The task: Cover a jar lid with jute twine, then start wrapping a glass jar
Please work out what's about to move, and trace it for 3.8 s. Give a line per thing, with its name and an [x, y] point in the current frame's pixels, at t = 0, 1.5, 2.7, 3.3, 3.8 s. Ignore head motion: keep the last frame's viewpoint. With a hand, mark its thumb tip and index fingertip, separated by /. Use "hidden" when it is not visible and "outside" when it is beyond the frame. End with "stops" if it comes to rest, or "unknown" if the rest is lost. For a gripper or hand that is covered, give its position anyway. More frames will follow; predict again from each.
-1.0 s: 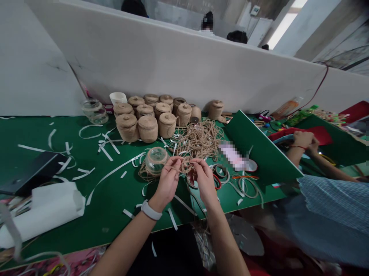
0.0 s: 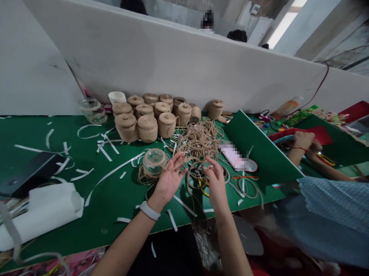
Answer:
jute twine strand: [194, 161] [183, 162] [179, 161] [183, 164] [185, 168]
left hand: [173, 158]/[180, 153] [178, 164]/[181, 165] [171, 162]/[174, 161] [183, 165]/[182, 169] [186, 171]/[185, 170]
right hand: [204, 166]/[205, 158] [195, 168]/[185, 161] [186, 171]/[182, 165] [190, 160]/[190, 160] [192, 166]/[188, 168]

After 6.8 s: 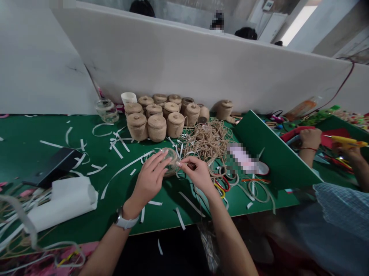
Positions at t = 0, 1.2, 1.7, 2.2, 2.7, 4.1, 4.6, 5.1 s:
clear glass jar: [168, 162] [176, 164] [177, 164] [178, 164] [177, 162] [177, 162] [177, 157] [184, 157]
jute twine strand: [178, 163] [183, 167] [185, 169] [186, 167] [188, 166] [185, 166] [186, 161] [194, 162]
long white paper strip: [122, 169] [122, 169] [122, 169] [122, 169] [122, 169] [122, 169] [142, 167] [145, 169]
left hand: [165, 169]/[173, 159] [175, 172]/[179, 161] [179, 175]/[181, 167] [181, 177]/[180, 167] [174, 173]/[183, 163] [178, 170]/[180, 163] [185, 164]/[174, 144] [192, 174]/[178, 139]
right hand: [178, 163]/[179, 167] [183, 166]/[185, 169] [186, 169]/[188, 173] [187, 167]/[189, 171] [190, 165]/[191, 168] [186, 166]/[188, 167] [188, 161]/[189, 162] [183, 164]/[200, 162]

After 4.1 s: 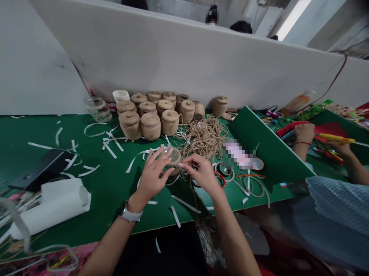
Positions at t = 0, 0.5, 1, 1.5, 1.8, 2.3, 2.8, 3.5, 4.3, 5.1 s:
clear glass jar: [171, 161] [171, 155] [177, 156] [189, 151] [185, 157] [191, 156] [164, 161] [174, 159] [164, 168] [163, 166]
jute twine strand: [179, 165] [180, 159] [187, 160] [199, 150] [198, 152] [199, 156] [178, 160] [183, 158] [178, 165] [181, 157]
long white paper strip: [141, 153] [135, 167] [136, 169] [144, 162] [144, 165] [141, 156] [119, 173] stops
left hand: [172, 168]/[174, 162] [179, 163]/[168, 143] [185, 172]/[171, 137] [164, 169]/[158, 146] [172, 167]/[173, 160] [153, 165]/[146, 147] [173, 171]/[158, 149] [168, 163]/[167, 147] [164, 170]/[162, 150] [151, 158]/[166, 158]
right hand: [180, 164]/[183, 166] [181, 159]/[183, 160] [176, 162]/[194, 160] [198, 146]/[212, 154] [197, 147]/[207, 156] [197, 153]/[212, 160] [180, 161]/[181, 163] [178, 160]/[188, 147] [178, 165]/[183, 165] [183, 157]/[180, 148]

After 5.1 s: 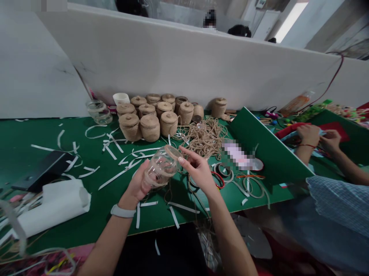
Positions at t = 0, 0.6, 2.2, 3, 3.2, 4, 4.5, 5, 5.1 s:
clear glass jar: [162, 166] [164, 162] [160, 160] [155, 157] [153, 157] [159, 160] [161, 160] [166, 159] [168, 160]
jute twine strand: [179, 158] [180, 154] [171, 156] [171, 158] [171, 158] [177, 156] [178, 156] [180, 158] [183, 155]
left hand: [150, 159]/[164, 158] [150, 156]/[172, 162] [140, 159]/[165, 162] unknown
right hand: [180, 157]/[178, 149] [182, 154]/[177, 150] [172, 160]/[169, 152] [171, 168]/[170, 153] [172, 165]/[172, 151] [178, 158]/[176, 157] [178, 159]/[176, 155] [181, 159]/[179, 153] [184, 157]/[182, 153]

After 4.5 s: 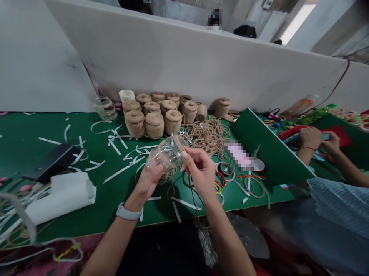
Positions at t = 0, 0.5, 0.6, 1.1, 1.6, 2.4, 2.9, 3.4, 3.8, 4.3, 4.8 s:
clear glass jar: [167, 156] [171, 155] [173, 155] [172, 155] [175, 157] [174, 158] [170, 157] [169, 156] [169, 158] [170, 157] [171, 157]
jute twine strand: [183, 152] [186, 154] [189, 151] [189, 151] [192, 150] [192, 155] [184, 156] [183, 157] [182, 154] [183, 154] [183, 151]
left hand: [160, 161]/[164, 149] [155, 156]/[170, 151] [164, 163]/[168, 150] [157, 155]/[167, 150] [158, 166]/[174, 157] [149, 159]/[176, 158] [151, 154]/[169, 153] [151, 153]/[159, 146] [152, 159]/[168, 156] [150, 155]/[168, 151] [159, 160]/[169, 153]
right hand: [183, 154]/[182, 151] [187, 154]/[184, 149] [189, 153]/[187, 149] [190, 156]/[187, 146] [191, 154]/[189, 152] [193, 157]/[193, 153] [184, 159]/[183, 152] [185, 159]/[183, 155] [182, 157]/[179, 150] [184, 155]/[182, 151] [184, 153]/[182, 148]

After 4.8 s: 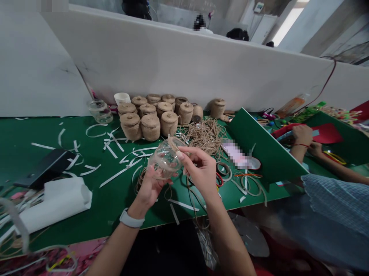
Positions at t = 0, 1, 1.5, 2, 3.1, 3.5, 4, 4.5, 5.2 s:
clear glass jar: [167, 159] [154, 159] [150, 159] [155, 164] [164, 166] [167, 162] [169, 162] [168, 164] [166, 163]
jute twine strand: [178, 153] [171, 158] [168, 160] [176, 163] [174, 164] [181, 156] [184, 154] [182, 157] [177, 154]
left hand: [155, 163]/[165, 156] [137, 159]/[153, 155] [134, 158]/[155, 155] [142, 175]/[153, 161] [146, 162]/[171, 171] [150, 162]/[162, 156] [155, 164]/[170, 163] [148, 165]/[171, 159] [150, 163]/[167, 163]
right hand: [179, 155]/[177, 150] [223, 155]/[234, 150] [233, 167]/[249, 165] [232, 162]/[238, 158] [175, 166]/[173, 157] [182, 158]/[180, 153] [185, 158]/[180, 152] [181, 159]/[182, 156] [177, 157]/[177, 155]

